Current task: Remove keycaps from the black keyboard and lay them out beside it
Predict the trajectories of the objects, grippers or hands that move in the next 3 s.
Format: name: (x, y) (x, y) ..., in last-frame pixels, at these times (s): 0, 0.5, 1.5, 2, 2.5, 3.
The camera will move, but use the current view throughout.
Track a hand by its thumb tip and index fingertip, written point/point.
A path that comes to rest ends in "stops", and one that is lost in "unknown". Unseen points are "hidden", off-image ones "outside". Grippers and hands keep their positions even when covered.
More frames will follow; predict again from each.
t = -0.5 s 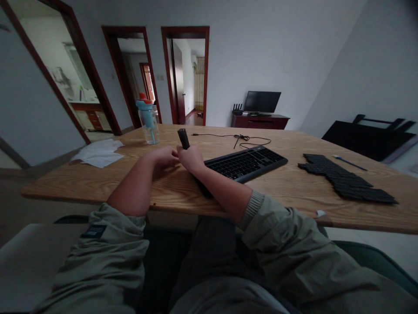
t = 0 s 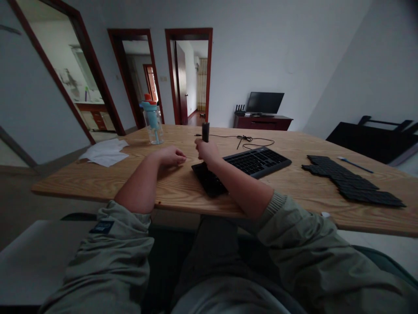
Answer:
black handheld keyboard tool: (205, 135) (259, 136) (262, 159) (312, 170) (310, 167) (307, 168)
right hand: (196, 141)/(196, 147) (241, 139)/(244, 145) (260, 169)/(260, 166) (313, 180)/(310, 180) (307, 175)/(309, 175) (307, 177)/(309, 176)

